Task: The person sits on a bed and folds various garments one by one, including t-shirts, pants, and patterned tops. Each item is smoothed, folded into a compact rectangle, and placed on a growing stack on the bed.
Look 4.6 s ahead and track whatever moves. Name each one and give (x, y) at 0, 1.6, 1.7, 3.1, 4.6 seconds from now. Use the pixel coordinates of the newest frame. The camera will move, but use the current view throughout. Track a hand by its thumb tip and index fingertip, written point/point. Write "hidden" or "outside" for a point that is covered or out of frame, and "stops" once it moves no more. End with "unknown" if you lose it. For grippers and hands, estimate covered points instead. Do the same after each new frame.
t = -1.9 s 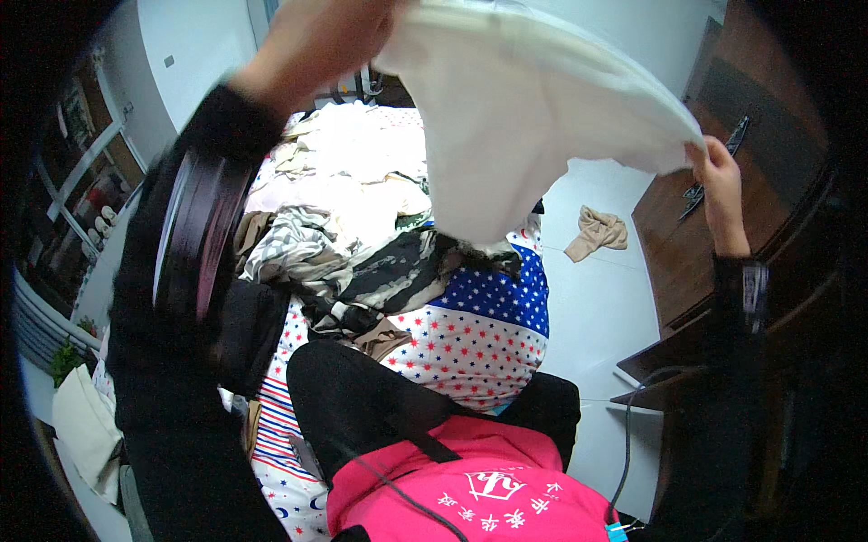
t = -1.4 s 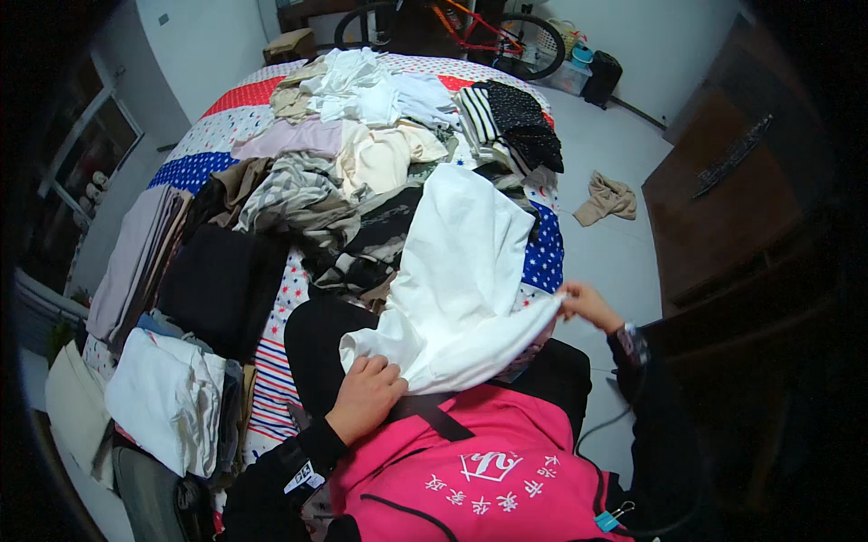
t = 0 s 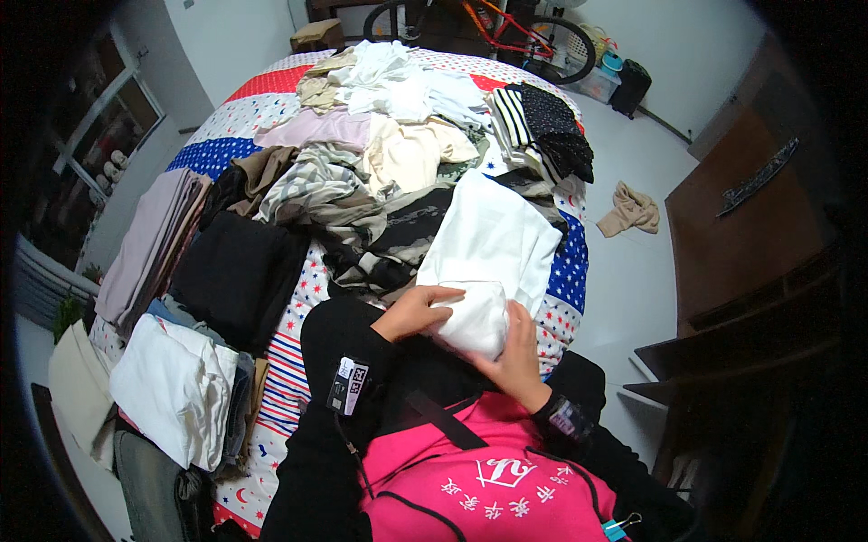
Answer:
white long-sleeved top: (488, 264) (496, 277) (486, 285) (181, 385) (177, 384)
black and olive patterned shirt: (393, 237) (393, 237) (393, 237) (393, 237) (444, 235)
left hand: (450, 317)/(463, 292) (464, 293)/(486, 293) (448, 300)/(471, 295) (154, 362)/(141, 351) (160, 354)/(153, 347)
right hand: (477, 351)/(509, 305) (524, 291)/(484, 287) (511, 311)/(475, 302) (488, 377)/(486, 384) (416, 288)/(414, 271)

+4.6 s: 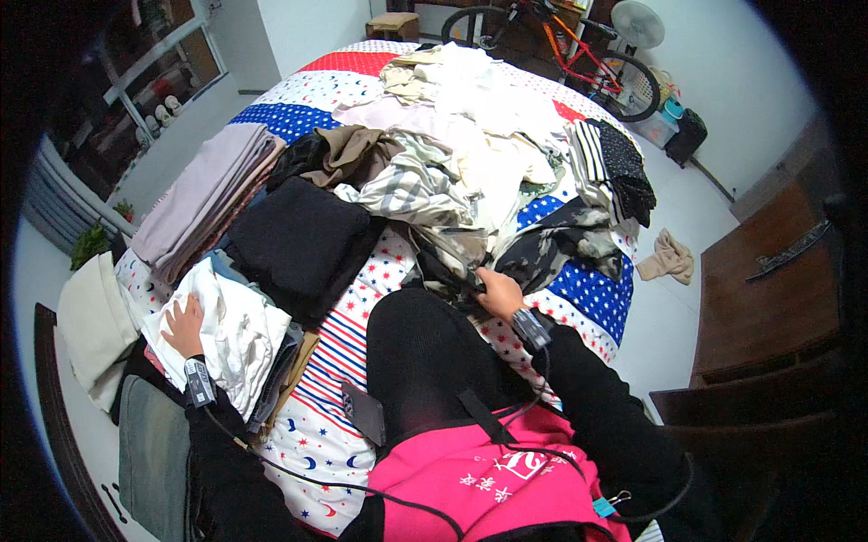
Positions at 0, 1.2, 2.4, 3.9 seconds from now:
black and olive patterned shirt: (529, 251) (709, 363) (613, 363) (588, 350)
left hand: (192, 305)/(186, 297) (561, 385)/(555, 301) (570, 397)/(570, 385) (509, 355)/(510, 313)
right hand: (479, 293)/(481, 277) (764, 319)/(751, 273) (584, 407)/(571, 387) (571, 399)/(580, 389)

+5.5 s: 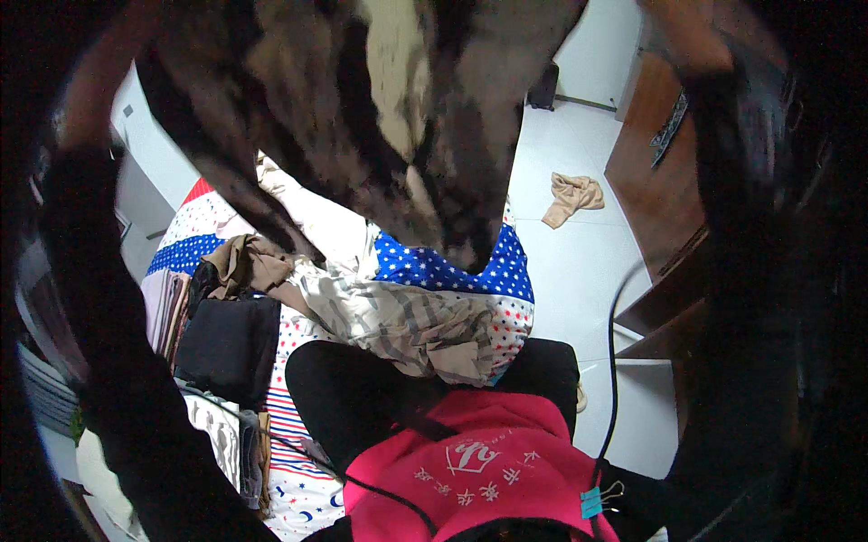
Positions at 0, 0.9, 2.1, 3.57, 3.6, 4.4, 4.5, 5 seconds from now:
black and olive patterned shirt: hidden (411, 315) (404, 322) (429, 238) (431, 232) (470, 180) (462, 156) (420, 154)

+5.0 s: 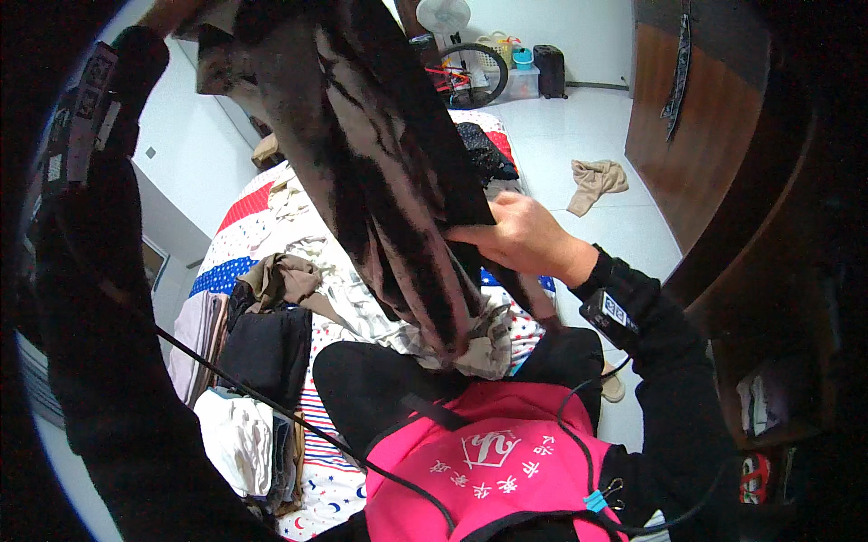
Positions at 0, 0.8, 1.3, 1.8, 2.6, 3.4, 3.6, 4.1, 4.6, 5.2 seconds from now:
black and olive patterned shirt: (380, 169) (293, 186) (369, 305) (360, 351) (351, 322) (377, 249) (334, 205) (376, 153) (348, 257) (373, 304)
left hand: outside (166, 31)/(170, 19) (204, 263)/(203, 250) (201, 317)/(199, 305) (207, 299)/(201, 291) (237, 247)/(252, 222) (179, 166)/(187, 136) (229, 51)/(224, 47) (257, 344)/(251, 335) (358, 455)/(350, 425)
right hand: (487, 231)/(461, 228) (489, 195)/(499, 202) (526, 240)/(515, 242) (489, 381)/(489, 368) (516, 284)/(519, 286) (687, 145)/(701, 149) (722, 137)/(723, 116) (672, 45)/(673, 36) (662, 150)/(655, 143) (427, 150)/(427, 145)

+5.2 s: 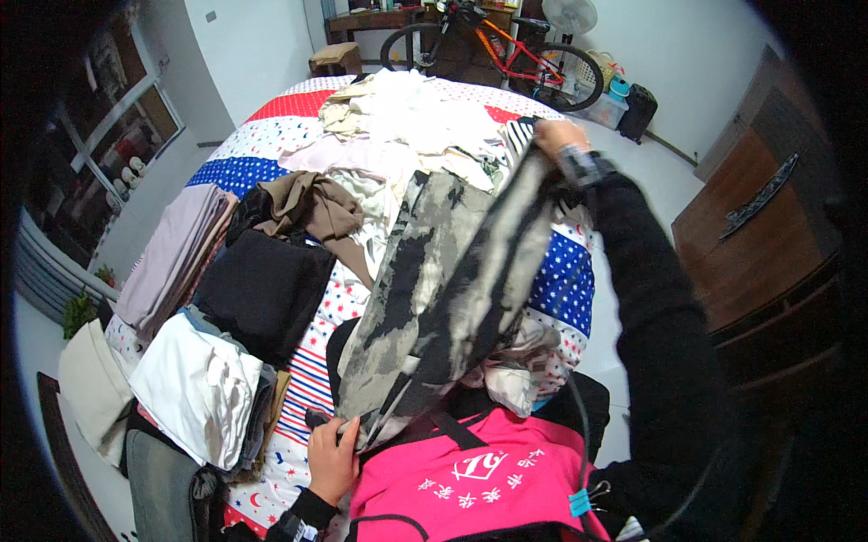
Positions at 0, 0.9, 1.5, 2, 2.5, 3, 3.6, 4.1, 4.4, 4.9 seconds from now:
black and olive patterned shirt: (434, 291) (443, 283) (447, 284) (446, 285) (446, 284) (448, 275) (450, 274) (451, 265) (454, 263) (459, 285)
left hand: (352, 451)/(358, 421) (391, 340)/(397, 315) (387, 290)/(400, 278) (417, 291)/(401, 289) (404, 277)/(411, 261) (426, 332)/(439, 315) (410, 283)/(419, 276) (431, 290)/(444, 272) (431, 297)/(443, 287) (447, 305)/(460, 326)
right hand: (545, 146)/(546, 141) (431, 383)/(436, 340) (423, 397)/(425, 354) (429, 400)/(420, 361) (428, 399)/(416, 364) (435, 385)/(426, 349) (427, 332)/(425, 335) (438, 326)/(449, 298) (434, 354)/(425, 329) (502, 337)/(495, 331)

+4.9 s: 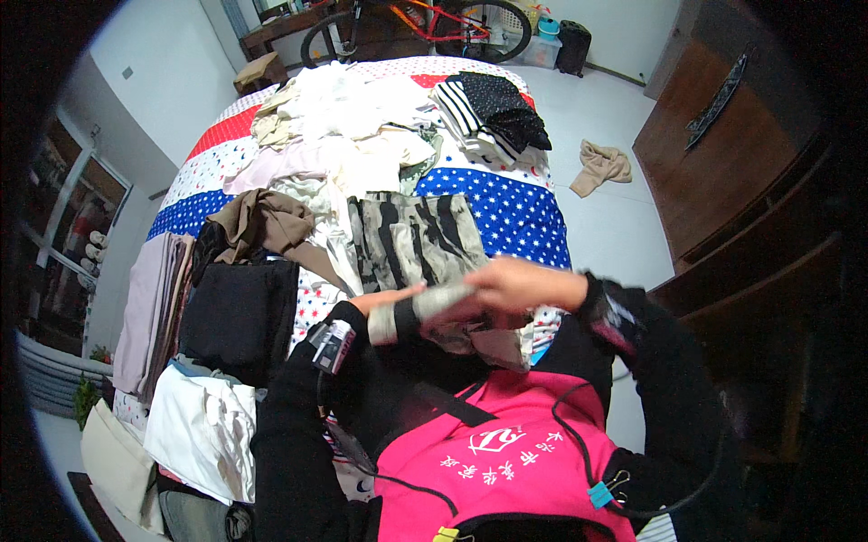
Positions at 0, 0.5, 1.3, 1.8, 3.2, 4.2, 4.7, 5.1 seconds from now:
black and olive patterned shirt: (418, 257) (418, 242) (448, 127) (475, 99) stops
white and grey plaid shirt: (491, 341) (491, 341) (491, 341) (491, 341) (491, 341) (437, 301) (528, 289) (517, 330)
left hand: (416, 281)/(435, 298) (386, 258)/(385, 258) (384, 259)/(384, 269) (396, 270)/(393, 281) (398, 266)/(397, 279) (385, 252)/(374, 249) (474, 299)/(480, 287) (435, 312)/(453, 307)
right hand: (475, 299)/(466, 294) (448, 197)/(463, 201) (474, 93)/(455, 100) (499, 96)/(495, 99) (478, 139)/(473, 150) (497, 315)/(499, 303) (619, 241)/(559, 241) (596, 276)/(580, 274)

